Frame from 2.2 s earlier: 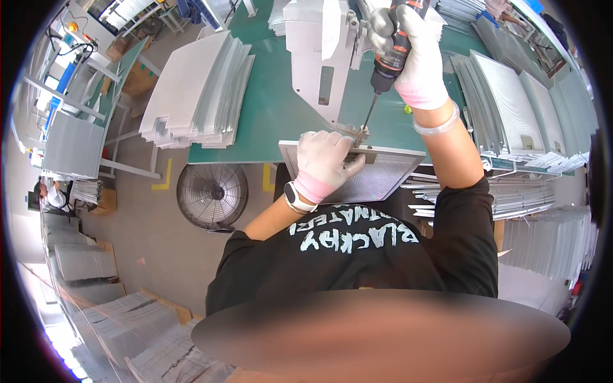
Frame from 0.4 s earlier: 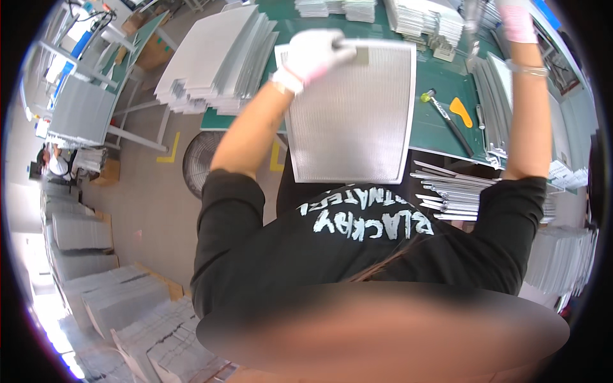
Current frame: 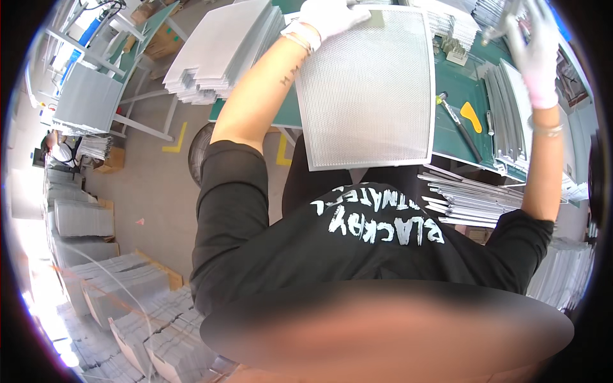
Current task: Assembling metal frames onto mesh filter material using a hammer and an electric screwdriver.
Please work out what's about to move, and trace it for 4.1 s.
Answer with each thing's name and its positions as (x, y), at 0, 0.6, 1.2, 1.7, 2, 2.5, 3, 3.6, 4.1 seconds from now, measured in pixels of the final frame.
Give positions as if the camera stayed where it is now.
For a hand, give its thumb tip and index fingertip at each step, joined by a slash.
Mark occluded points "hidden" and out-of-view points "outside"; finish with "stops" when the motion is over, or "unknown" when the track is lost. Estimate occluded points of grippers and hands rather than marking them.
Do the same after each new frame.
framed mesh filter: (366, 88) (501, 108) (525, 112) stops
fine notched mesh sheet: (216, 43) (213, 42) (175, 20) (357, 89) (357, 90) (351, 83) (344, 80) (360, 79) (361, 80)
left hand: (374, 18)/(356, 12) (221, 70)/(197, 59) (140, 44)/(147, 37) (342, 140)/(338, 114) (342, 140)/(351, 106) (338, 122)/(346, 99) (333, 115)/(340, 94) (359, 98)/(358, 78) (326, 9)/outside

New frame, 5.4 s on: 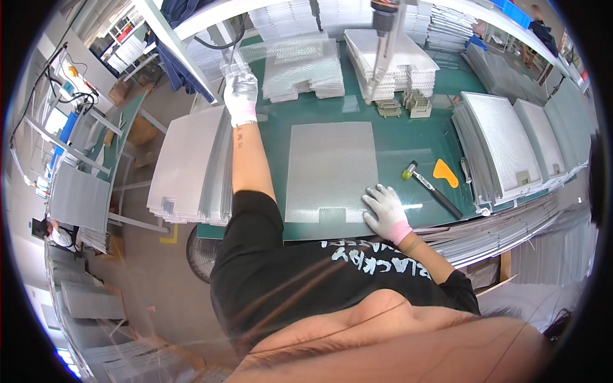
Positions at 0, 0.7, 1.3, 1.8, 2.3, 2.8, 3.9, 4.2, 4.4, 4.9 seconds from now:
coarse notched mesh sheet: (283, 48) (323, 158) (332, 171) (332, 170) (331, 164) stops
shiny notched mesh sheet: (391, 50) (391, 50) (391, 50) (391, 50) (391, 50) (390, 47) (328, 151) (331, 162) (331, 162) (334, 165)
left hand: (230, 79)/(231, 75) (290, 205)/(280, 190) (304, 204)/(286, 183) (303, 204)/(285, 184) (305, 209)/(304, 185) (305, 192)/(289, 163) (311, 193)/(286, 169) (314, 194)/(292, 171) (314, 196)/(293, 173) (312, 198)/(309, 171)
right hand: (367, 214)/(366, 197) (376, 198)/(388, 161) (375, 203)/(388, 172) (373, 202)/(380, 177) (376, 111)/(387, 97) (387, 60)/(403, 51) (376, 184)/(391, 149) (373, 188)/(386, 160) (372, 189)/(384, 163) (387, 116)/(387, 112)

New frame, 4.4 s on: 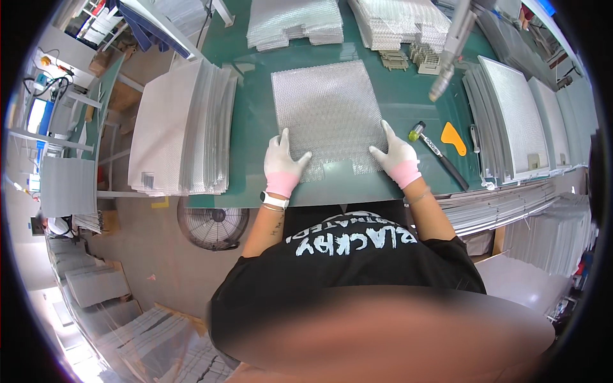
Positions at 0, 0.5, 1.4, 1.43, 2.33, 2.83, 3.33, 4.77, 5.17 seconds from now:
fine notched mesh sheet: (328, 121) (331, 120) (330, 151) (329, 153) (326, 158) (328, 158) (328, 159) (328, 156) (331, 154)
coarse notched mesh sheet: (328, 120) (331, 120) (330, 151) (329, 153) (326, 158) (328, 158) (328, 159) (328, 156) (331, 155)
shiny notched mesh sheet: (327, 117) (332, 120) (328, 155) (328, 157) (326, 165) (328, 165) (327, 164) (328, 159) (331, 157)
gray plastic latch: (394, 58) (395, 58) (345, 219) (344, 218) (339, 217) (342, 214) (345, 215) (336, 214) (339, 209)
left hand: (308, 154)/(285, 129) (306, 156)/(302, 126) (316, 202)/(324, 200) (317, 204)/(325, 203) (329, 208)/(336, 213) (332, 215)/(339, 213) (316, 207)/(328, 206) (330, 211)/(337, 212) (327, 249)/(328, 242)
right hand: (373, 149)/(387, 120) (391, 69)/(391, 64) (348, 214)/(343, 212) (349, 212)/(343, 211) (364, 195)/(360, 199) (349, 212)/(346, 212) (354, 210)/(347, 209) (358, 200)/(354, 203) (346, 212)/(336, 216)

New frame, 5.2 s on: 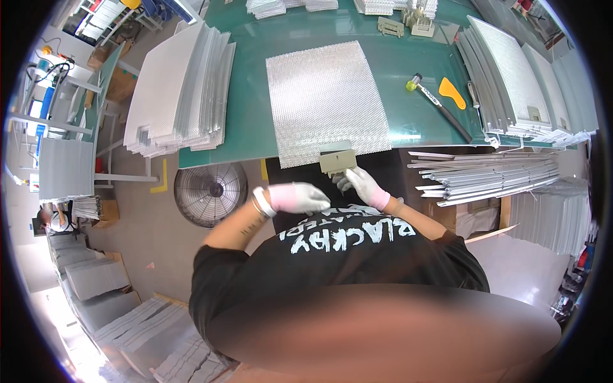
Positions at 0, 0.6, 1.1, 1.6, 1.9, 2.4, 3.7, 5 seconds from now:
fine notched mesh sheet: (327, 103) (342, 120) (343, 128) (345, 107) (334, 85) (334, 85) (334, 85) (317, 62)
coarse notched mesh sheet: (327, 103) (342, 120) (343, 128) (345, 107) (334, 85) (334, 85) (334, 85) (317, 62)
shiny notched mesh sheet: (327, 103) (342, 120) (343, 128) (345, 107) (334, 85) (334, 85) (334, 85) (317, 62)
gray plastic latch: (338, 162) (383, 167) (382, 170) (365, 149) (343, 118) (343, 118) (343, 118) (313, 97)
aluminum frame strip: hidden hidden hidden hidden (477, 168) (409, 156) (398, 223) (381, 166)
left hand: (327, 207)/(328, 203) (375, 156)/(379, 127) unknown
right hand: (346, 168)/(336, 175) (387, 158)/(378, 162) (383, 157)/(378, 158) (362, 178)/(363, 168) (416, 158)/(417, 158) (337, 195)/(342, 187) (528, 124)/(519, 125) (382, 143)/(380, 122)

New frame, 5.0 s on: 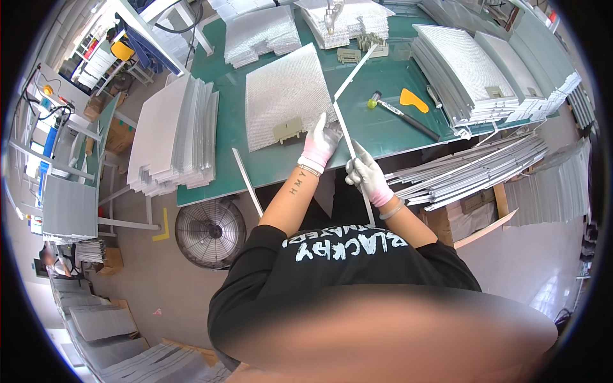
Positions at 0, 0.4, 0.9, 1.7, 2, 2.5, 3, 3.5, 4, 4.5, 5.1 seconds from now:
fine notched mesh sheet: (287, 98) (289, 96) (291, 101) (253, 90) (216, 32) (235, 8) (254, 64) (258, 83) (255, 97) (260, 141) (284, 162)
coarse notched mesh sheet: (287, 98) (289, 96) (291, 101) (253, 90) (216, 32) (235, 8) (254, 64) (258, 83) (255, 97) (260, 141) (284, 162)
shiny notched mesh sheet: (287, 98) (289, 96) (291, 101) (253, 90) (216, 32) (235, 8) (254, 64) (258, 83) (255, 97) (260, 141) (284, 162)
gray plastic latch: (288, 129) (289, 127) (297, 130) (286, 139) (258, 108) (262, 75) (275, 122) (275, 130) (270, 133) (258, 124) (276, 140)
aluminum frame strip: (359, 182) (357, 177) (372, 174) (367, 178) (321, 188) (306, 140) (306, 137) (301, 136) (296, 130) (290, 126) (304, 136)
left hand: (322, 114)/(332, 110) (324, 110)/(332, 109) (332, 139)/(340, 130) (232, 168)/(199, 148) (187, 140)/(178, 120) (214, 103)/(208, 94) (217, 123)/(211, 101) (220, 122)/(214, 112) (202, 120)/(199, 103) (243, 201)/(269, 182) (267, 183)/(271, 168)
right hand: (355, 160)/(352, 142) (352, 168)/(353, 148) (332, 110)/(334, 110) (341, 110)/(336, 102) (338, 65)/(338, 64) (329, 58)/(335, 56) (339, 64)/(334, 52) (338, 72)/(336, 63) (341, 46)/(332, 38) (395, 140)/(376, 139) (371, 132)/(373, 97)

